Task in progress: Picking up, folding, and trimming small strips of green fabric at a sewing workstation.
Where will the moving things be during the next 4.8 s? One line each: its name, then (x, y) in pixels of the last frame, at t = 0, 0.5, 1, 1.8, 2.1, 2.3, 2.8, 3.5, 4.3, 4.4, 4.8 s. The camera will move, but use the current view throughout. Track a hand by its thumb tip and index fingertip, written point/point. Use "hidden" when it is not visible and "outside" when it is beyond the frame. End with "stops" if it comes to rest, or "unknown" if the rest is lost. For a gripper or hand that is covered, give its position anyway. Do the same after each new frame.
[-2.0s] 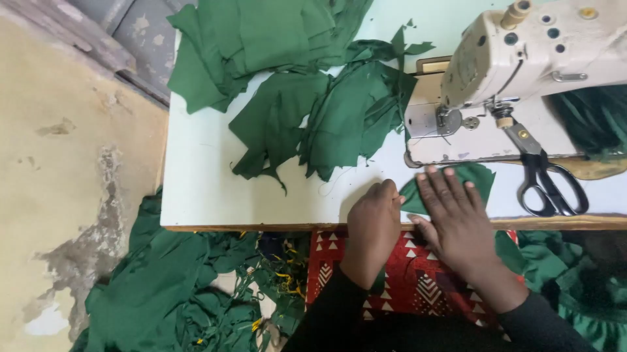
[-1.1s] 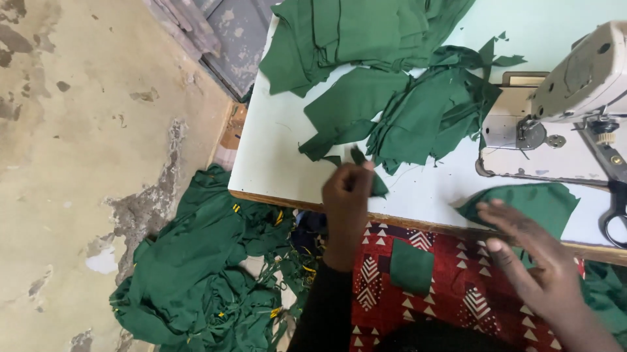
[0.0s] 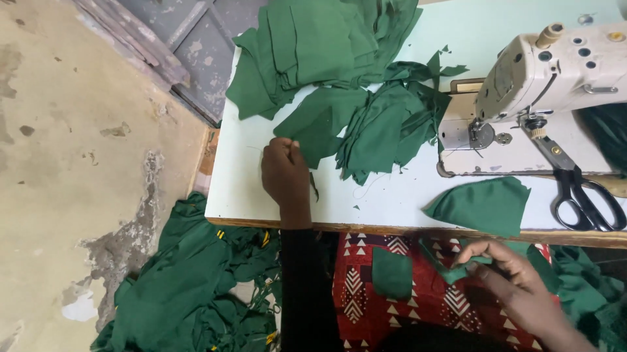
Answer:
tapered green fabric piece: (453, 268) (458, 277) (449, 285) (460, 286) (470, 282) (499, 306) (472, 276) (493, 210) hidden hidden hidden
small green fabric piece: hidden hidden hidden hidden hidden hidden hidden (546, 236) (520, 260) (514, 269) (504, 267)
left hand: (293, 145)/(290, 145) (371, 193)/(362, 196) (375, 124)/(359, 121) (336, 145)/(330, 144) (349, 141)/(347, 135) (331, 138)/(336, 128) (477, 254)/(489, 247) (441, 205)/(441, 203) (524, 249)/(517, 238) (516, 241)/(513, 257) (499, 257)/(503, 232)
right hand: (472, 262)/(458, 263) (483, 275)/(475, 272) (470, 283)/(461, 267) (470, 272)/(460, 266) (492, 276)/(472, 273) (506, 274)/(485, 279) (469, 263)/(454, 252) (523, 193)/(522, 194) (520, 236)/(513, 231) (520, 230)/(523, 223) (505, 249)/(497, 257)

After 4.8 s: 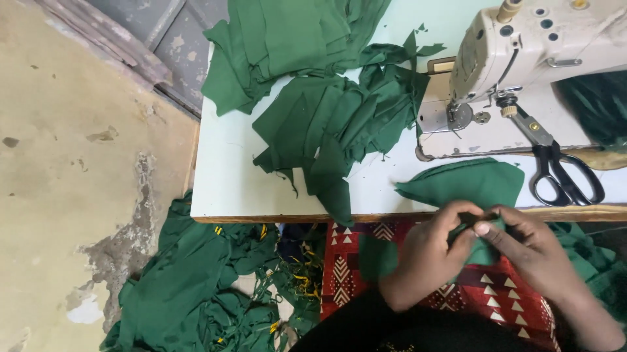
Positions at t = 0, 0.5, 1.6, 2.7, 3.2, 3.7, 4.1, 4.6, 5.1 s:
small green fabric piece: (478, 246) (462, 190) (469, 187) hidden hidden hidden hidden hidden hidden
pointed green fabric piece: (336, 200) (336, 200) (336, 200) (324, 173) (395, 231) (419, 229) (447, 226) (466, 238) (470, 232)
left hand: (473, 236)/(476, 211) (421, 187)/(419, 186) (447, 229)/(428, 224) (341, 207)/(349, 189) (385, 200)/(390, 197) (401, 200)/(399, 178) (374, 132)/(367, 127) (380, 168)/(375, 170) (448, 230)/(444, 215)
right hand: (480, 228)/(473, 237) (501, 171)/(511, 166) (449, 228)/(441, 224) (496, 175)/(521, 147) (435, 218)/(416, 200) (422, 280)/(411, 250) (474, 225)/(458, 222) (443, 250)/(447, 230) (472, 240)/(473, 232)

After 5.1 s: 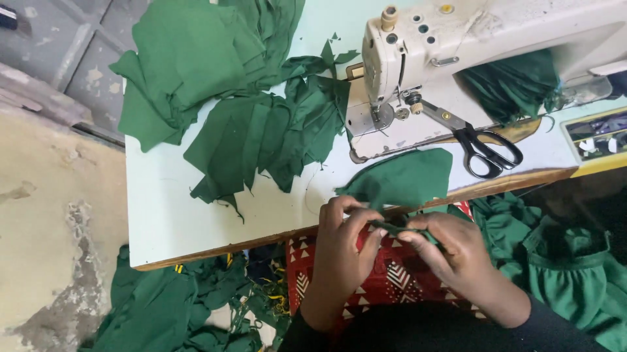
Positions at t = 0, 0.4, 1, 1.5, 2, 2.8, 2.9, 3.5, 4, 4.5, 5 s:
pointed green fabric piece: (400, 231) (414, 233) (425, 216) (394, 181) (387, 179) hidden hidden hidden hidden hidden hidden
triangular green fabric piece: hidden hidden (268, 180) (268, 180) (245, 162) (402, 209) (398, 190) (388, 180) hidden hidden hidden
rectangular green fabric piece: hidden hidden hidden hidden hidden hidden hidden (275, 139) (375, 200) (249, 181) (242, 187)
left hand: (382, 232)/(376, 218) (377, 233)/(393, 224) (405, 208)/(407, 205) (361, 179)/(352, 178) (269, 161)/(253, 158) (361, 214)/(360, 211) (361, 195)/(357, 191) (274, 134)/(273, 130) (345, 202)/(360, 190) (231, 183)/(218, 169) (293, 116)/(288, 112)
right hand: (403, 239)/(404, 229) (444, 220)/(434, 214) (440, 178)/(439, 175) (425, 152)/(430, 146) (409, 156)/(427, 131) (428, 191)/(434, 186) (429, 175)/(438, 168) (420, 171)/(430, 150) (378, 209)/(364, 172) (323, 140)/(310, 126) (320, 194)/(315, 189)

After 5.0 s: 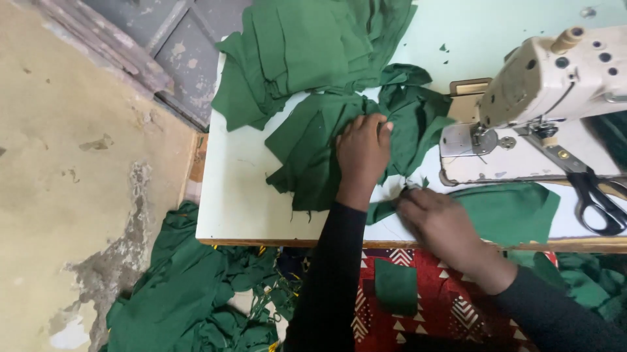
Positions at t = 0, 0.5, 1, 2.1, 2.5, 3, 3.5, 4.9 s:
black-handled tailor scissors: (578, 174) (578, 174) (578, 174) (600, 231) (556, 333) (558, 333) (550, 341) (603, 179)
stack of curved green fabric pieces: (505, 212) (505, 212) (505, 212) (516, 214) (514, 212) (527, 241) (530, 249) (607, 219)
narrow green fabric piece: (387, 132) (431, 163) (486, 269) hidden hidden hidden hidden hidden
left hand: (390, 127)/(383, 122) (414, 154)/(426, 148) (463, 264)/(461, 261) (456, 248)/(449, 239) (482, 246)/(491, 258) (518, 264)/(510, 261) (523, 263)/(519, 267) (611, 191)/(571, 179)
right hand: (404, 213)/(400, 207) (458, 193)/(461, 142) (520, 263)/(509, 262) (600, 288)/(621, 261) outside outside/(540, 347) outside (623, 223)/outside

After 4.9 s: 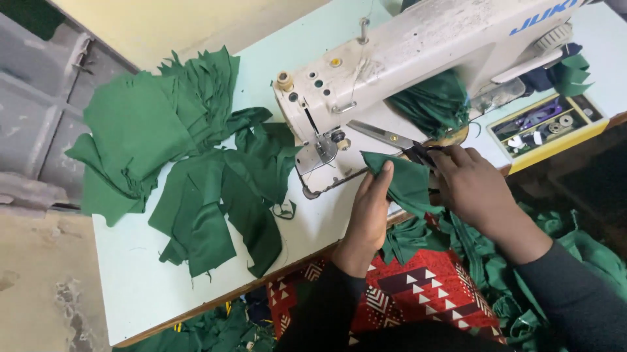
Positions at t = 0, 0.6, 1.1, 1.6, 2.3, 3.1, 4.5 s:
black-handled tailor scissors: (411, 147) (397, 140) stops
stack of curved green fabric pieces: (407, 184) (439, 87) hidden hidden hidden hidden hidden
curved green fabric piece: hidden hidden hidden (269, 176) (350, 210) (380, 186) (350, 207)
left hand: (387, 166)/(386, 157) (416, 99)/(421, 100) (412, 93)/(408, 97) (272, 194)/(271, 195) (292, 215)/(301, 207) (375, 248)/(377, 242) (304, 261)/(295, 241)
right hand: (434, 177)/(432, 152) (448, 85)/(456, 112) (466, 124)/(481, 126) (393, 187)/(392, 152) (355, 233)/(348, 206) (390, 167)/(385, 162) (399, 179)/(403, 171)

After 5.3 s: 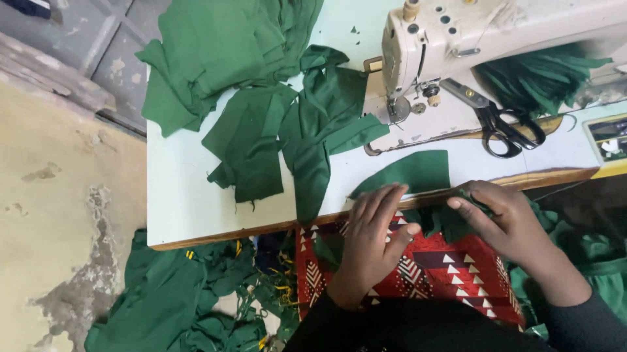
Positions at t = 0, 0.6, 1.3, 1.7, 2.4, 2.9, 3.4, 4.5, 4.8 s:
green fabric strip: (356, 134) (356, 134) (372, 124) (326, 178) stops
bunch of green fabric scraps: (468, 203) (465, 171) (442, 178) (425, 184) (431, 216) (419, 212) (467, 233) (484, 163) (448, 222)
wedge-shaped green fabric piece: hidden hidden hidden hidden (309, 138) (308, 136) (398, 211) (411, 166) (411, 166)
left hand: (413, 224)/(405, 188) (388, 196)/(389, 192) (365, 135)/(358, 136) (403, 205)/(407, 204) (343, 207)/(346, 208) (292, 152)/(289, 151) (405, 206)/(408, 163) (374, 176)/(359, 166) (435, 205)/(441, 193)
right hand: (451, 206)/(467, 217) (458, 159)/(459, 155) (433, 144)/(447, 127) (415, 205)/(405, 182) (462, 204)/(468, 222) (445, 219)/(433, 200) (484, 210)/(468, 195) (460, 156)/(479, 149) (445, 198)/(440, 191)

